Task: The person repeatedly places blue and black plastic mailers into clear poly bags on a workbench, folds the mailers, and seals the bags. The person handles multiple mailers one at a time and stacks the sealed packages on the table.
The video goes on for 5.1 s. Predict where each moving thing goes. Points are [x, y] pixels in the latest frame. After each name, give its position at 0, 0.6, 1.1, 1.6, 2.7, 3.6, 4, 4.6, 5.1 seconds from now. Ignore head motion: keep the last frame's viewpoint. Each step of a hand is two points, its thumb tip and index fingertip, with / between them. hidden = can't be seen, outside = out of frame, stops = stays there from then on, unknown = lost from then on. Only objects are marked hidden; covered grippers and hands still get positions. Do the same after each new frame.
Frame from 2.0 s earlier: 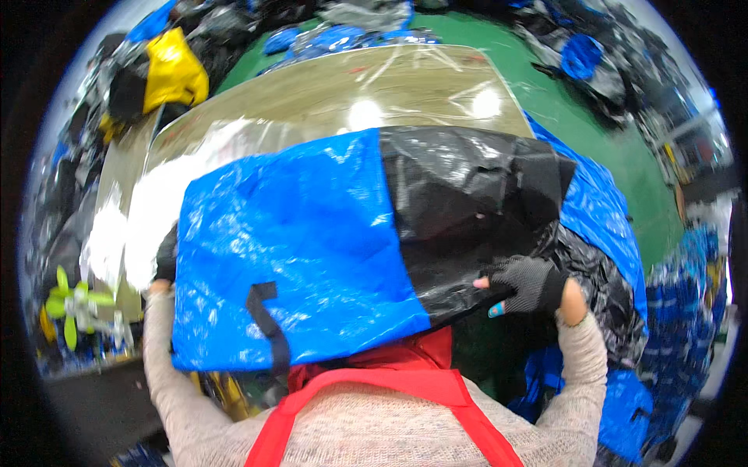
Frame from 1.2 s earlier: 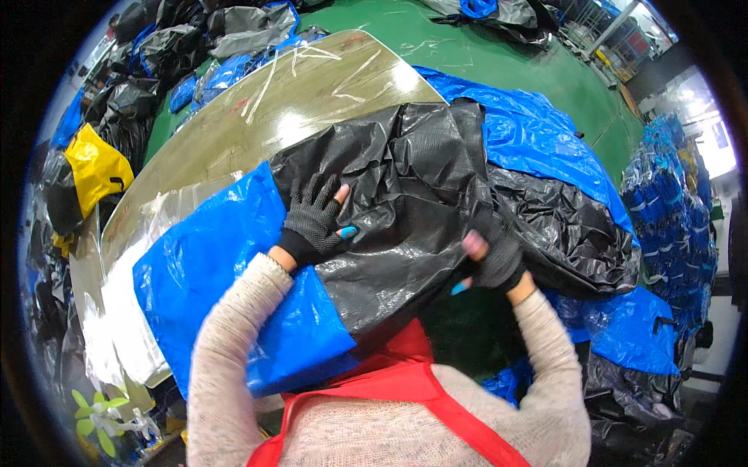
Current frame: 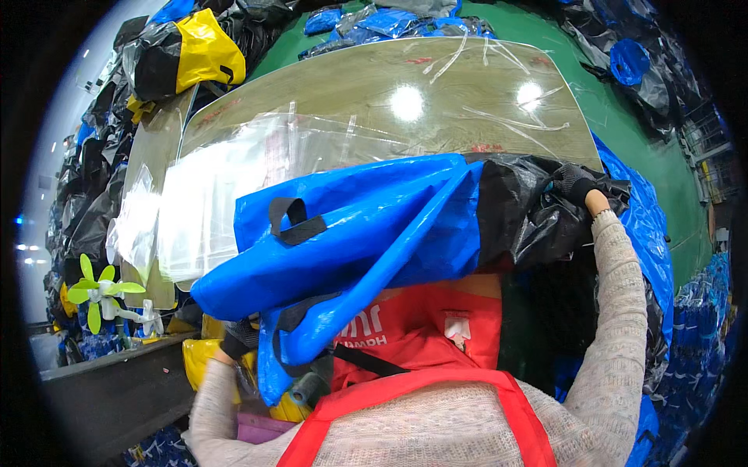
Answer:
blue and black plastic mailer: [403, 228] [427, 219] [435, 215] [415, 209] [364, 241] [435, 216] [436, 208] [439, 227] [524, 214]
left hand: [251, 284]/[246, 276] [273, 211]/[246, 185] [495, 242]/[498, 185] [514, 247]/[515, 192] [261, 237]/[237, 215] [494, 199]/[473, 172] [491, 200]/[496, 186] [454, 198]/[465, 163] [433, 214]/[460, 206]
right hand: [552, 184]/[555, 183] [544, 189]/[561, 181] [554, 216]/[560, 195] [520, 231]/[532, 192] [352, 233]/[352, 193] [388, 261]/[383, 236] [472, 282]/[471, 253] [455, 283]/[481, 221] [561, 270]/[556, 259]

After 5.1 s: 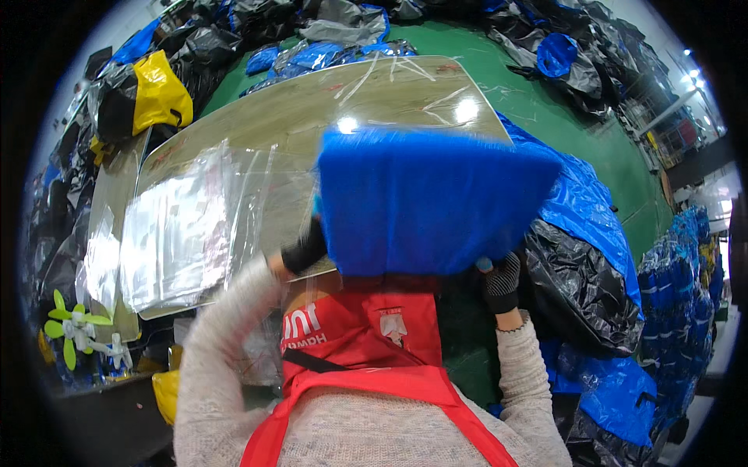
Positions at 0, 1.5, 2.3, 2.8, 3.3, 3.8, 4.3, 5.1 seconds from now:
blue and black plastic mailer: [427, 201] [389, 236] [356, 257] [306, 310] [324, 303] [321, 309] [326, 311] [344, 306]
clear poly bag: [205, 224] [276, 211] [271, 200] [284, 204] [312, 209] [329, 199] [335, 204] [359, 185]
left hand: [337, 213]/[367, 206] [288, 238]/[283, 233] [275, 232]/[272, 224] [266, 274]/[265, 272] [280, 283]/[269, 253] [262, 257]/[256, 250] [276, 247]/[274, 245] [277, 259]/[276, 249]
right hand: [479, 248]/[474, 239] [438, 224]/[428, 219] [402, 256]/[395, 250] [343, 221]/[341, 223] [374, 228]/[373, 230] [377, 255]/[385, 254] [396, 281]/[392, 267] [404, 275]/[396, 274]

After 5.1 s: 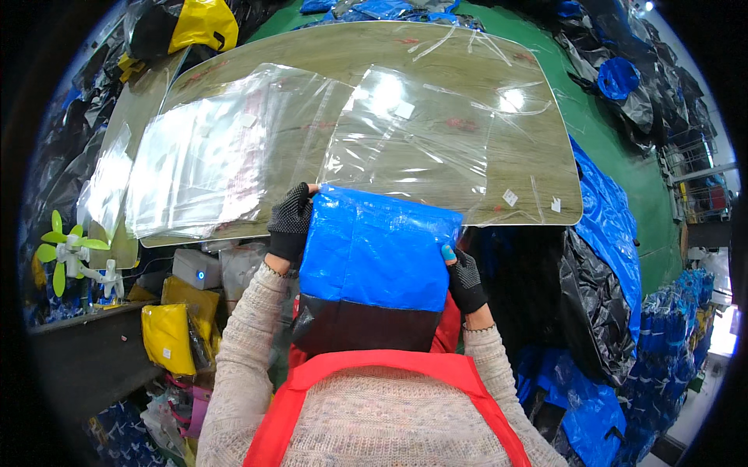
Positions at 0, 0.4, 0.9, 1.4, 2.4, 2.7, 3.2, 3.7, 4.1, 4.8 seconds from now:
blue and black plastic mailer: [376, 269] [375, 270] [396, 268] [395, 267] [392, 277] [388, 275] [401, 276] [389, 273] [391, 281] [397, 283]
clear poly bag: [409, 146] [400, 147] [406, 150] [406, 157] [410, 178] [402, 188] [413, 208] [399, 203] [401, 224] [401, 243]
left hand: [314, 204]/[315, 193] [306, 205]/[307, 196] [322, 218]/[326, 221] [328, 228]/[339, 230] [320, 249]/[321, 239] [337, 264]/[321, 222] [332, 254]/[337, 242] [349, 329]/[346, 319] [358, 287]/[345, 249] [333, 280]/[332, 244]
right hand: [446, 250]/[434, 246] [427, 285]/[433, 258] [447, 277]/[445, 261] [459, 265]/[457, 250] [435, 308]/[441, 296] [438, 292]/[442, 270] [440, 318]/[443, 295] [431, 319]/[435, 302] [441, 303]/[438, 289] [452, 285]/[449, 260]

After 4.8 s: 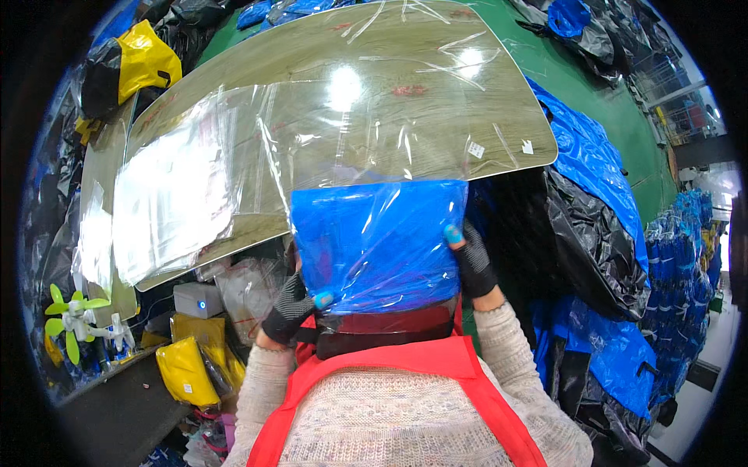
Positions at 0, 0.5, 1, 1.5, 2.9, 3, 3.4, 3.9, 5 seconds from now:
blue and black plastic mailer: [380, 263] [378, 262] [376, 254] [383, 142] [420, 114] [426, 92] [422, 91] [408, 192] [368, 214]
clear poly bag: [374, 222] [376, 227] [374, 236] [363, 136] [420, 117] [425, 97] [421, 94] [406, 140] [366, 194]
thin adhesive backing strip: hidden hidden hidden hidden hidden hidden hidden [402, 4] [533, 11]
left hand: [316, 274]/[310, 240] [316, 265]/[314, 235] [336, 299]/[334, 272] [366, 235]/[356, 212] [387, 174]/[360, 75] [368, 137]/[352, 51] [269, 48]/[309, 34] [194, 61]/[252, 71] [277, 99]/[297, 105]
right hand: [434, 251]/[428, 227] [442, 239]/[434, 222] [425, 285]/[429, 252] [423, 214]/[458, 157] [463, 150]/[485, 88] [467, 141]/[520, 71] [539, 93]/[526, 79] [567, 68]/[558, 54] outside

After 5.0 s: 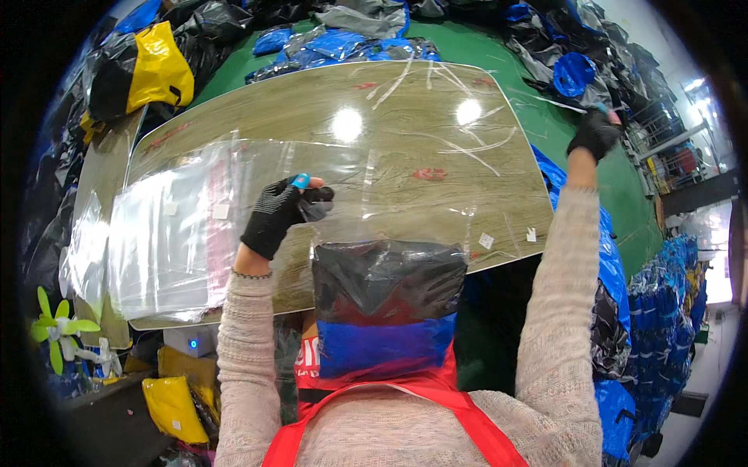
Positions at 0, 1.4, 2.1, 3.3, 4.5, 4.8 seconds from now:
blue and black plastic mailer: [386, 306] [374, 124] hidden hidden hidden hidden
clear poly bag: [386, 286] [367, 119] hidden hidden hidden hidden
blue and black plastic mailer: [605, 280] [589, 266] [515, 247] [375, 238] [387, 209] [392, 197]
left hand: [303, 175]/[322, 181] [294, 88]/[309, 90] [253, 130]/[274, 136] [294, 236]/[293, 199] [393, 217]/[389, 183] [452, 253]/[458, 214]
right hand: [579, 85]/[582, 91] [544, 259]/[547, 252] [496, 382]/[488, 375] [505, 193]/[518, 201] [568, 225]/[572, 228] [554, 120]/[560, 113]

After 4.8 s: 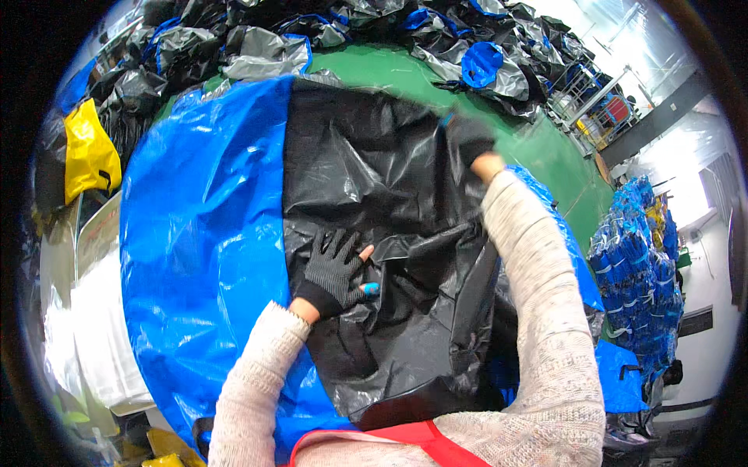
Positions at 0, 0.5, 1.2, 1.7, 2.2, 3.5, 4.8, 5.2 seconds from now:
blue and black plastic mailer: [298, 245] [315, 266] [315, 247] [258, 258] [258, 244] [266, 309] [303, 287] [325, 282]
left hand: [371, 284]/[368, 244] [370, 280]/[369, 242] [150, 236]/[159, 237] [106, 263]/[90, 258] [363, 269]/[361, 220] [188, 414]/[168, 416] [238, 370]/[224, 329] [262, 343]/[254, 302]
right hand: [446, 117]/[453, 107] [523, 232]/[532, 208] [423, 221]/[431, 190] [412, 200]/[411, 170] [315, 66]/[314, 54] [418, 300]/[396, 285] [339, 345]/[308, 314] [441, 224]/[454, 197]

